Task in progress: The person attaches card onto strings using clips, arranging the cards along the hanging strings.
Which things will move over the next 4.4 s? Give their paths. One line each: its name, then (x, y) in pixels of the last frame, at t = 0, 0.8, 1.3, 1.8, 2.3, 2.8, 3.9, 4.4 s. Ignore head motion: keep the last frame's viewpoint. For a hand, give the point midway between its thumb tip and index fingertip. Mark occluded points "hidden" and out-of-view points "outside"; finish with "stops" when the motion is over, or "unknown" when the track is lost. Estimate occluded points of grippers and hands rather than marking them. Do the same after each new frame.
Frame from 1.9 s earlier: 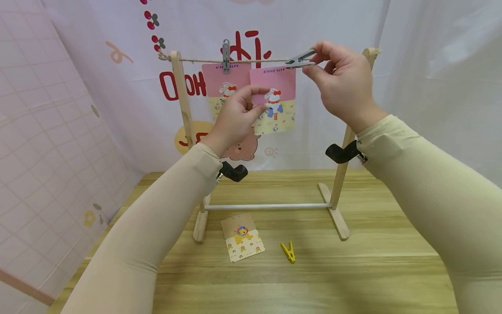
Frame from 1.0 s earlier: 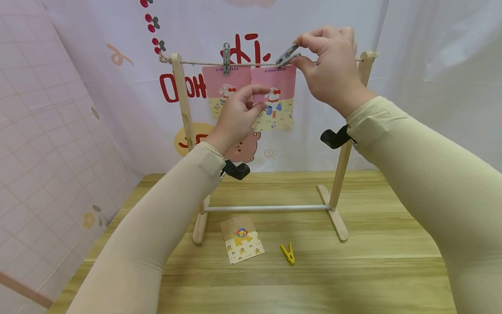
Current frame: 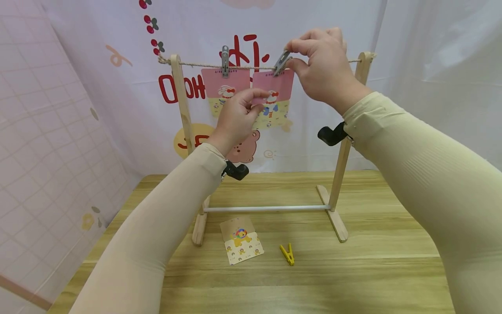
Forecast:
right hand: (285, 58) (286, 59) (285, 65) (285, 67) (285, 69) (284, 67) (285, 55) (292, 65)

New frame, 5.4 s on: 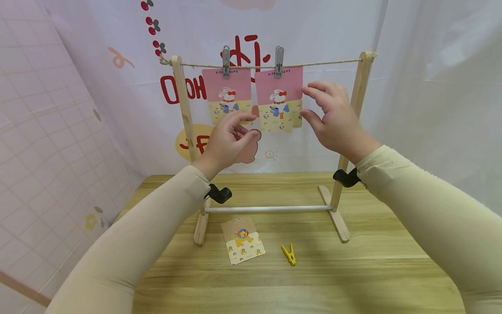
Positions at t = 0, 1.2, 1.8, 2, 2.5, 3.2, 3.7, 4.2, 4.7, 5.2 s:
yellow clothespin: (289, 255) (289, 255) (289, 255) (289, 255) (289, 255) (289, 255) (288, 252) (288, 252) (291, 250) (292, 244)
left hand: (258, 125) (251, 163) (250, 200) (250, 210) (245, 226) (241, 239) (240, 237) (239, 237) (238, 233) (238, 232)
right hand: (302, 100) (303, 155) (296, 186) (293, 198) (291, 229) (290, 248) (291, 253) (289, 254) (291, 254) (291, 248)

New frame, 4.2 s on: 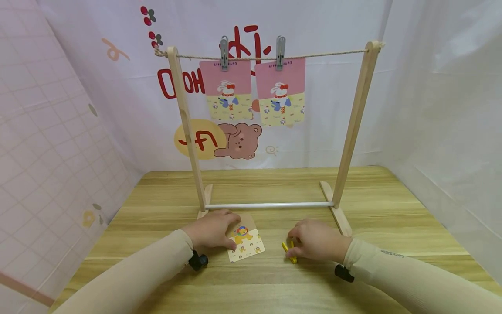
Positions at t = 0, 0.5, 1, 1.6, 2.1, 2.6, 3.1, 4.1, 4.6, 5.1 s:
tan and yellow lion card: (243, 237) (242, 235) (243, 236) (243, 236) (243, 238) (244, 237) (244, 238) (245, 239) (249, 238) (251, 231)
yellow clothespin: (289, 251) (293, 250) (294, 243) (295, 239) stops
left hand: (240, 235) (238, 231) (238, 230) (235, 230) (236, 234) (235, 232) (233, 234) (235, 234) (242, 228) (246, 224)

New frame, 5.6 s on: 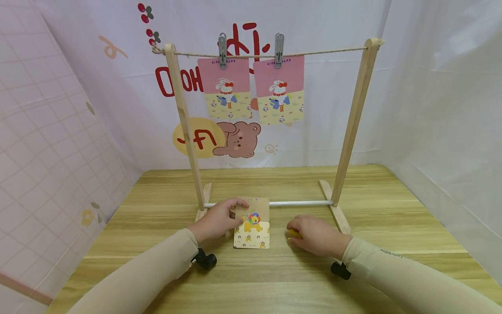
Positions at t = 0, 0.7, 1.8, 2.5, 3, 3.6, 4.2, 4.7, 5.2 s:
tan and yellow lion card: (252, 223) (252, 217) (255, 200) (259, 187) (262, 183) (267, 178) (271, 172) (275, 166) (280, 162)
yellow clothespin: (293, 233) (293, 224) (295, 206) (298, 195) (299, 189) (302, 182) (304, 175) (309, 167) (316, 161)
left hand: (247, 215) (248, 211) (251, 194) (253, 183) (257, 178) (261, 173) (265, 168) (270, 163) (274, 159)
right hand: (291, 238) (289, 228) (295, 208) (299, 197) (302, 190) (304, 184) (309, 177) (315, 170) (323, 163)

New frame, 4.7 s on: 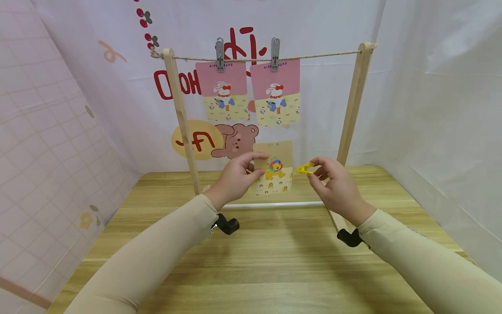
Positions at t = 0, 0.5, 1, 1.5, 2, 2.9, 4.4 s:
tan and yellow lion card: (273, 167) (277, 163) (283, 157) (291, 144) (298, 131) (307, 111) (319, 91)
yellow clothespin: (306, 168) (312, 162) (319, 151) (327, 133) (333, 121) (342, 90) (341, 48)
left hand: (267, 165) (272, 160) (277, 153) (287, 140) (294, 127) (303, 109) (314, 87)
right hand: (312, 170) (320, 164) (327, 153) (336, 136) (341, 122) (354, 90) (350, 41)

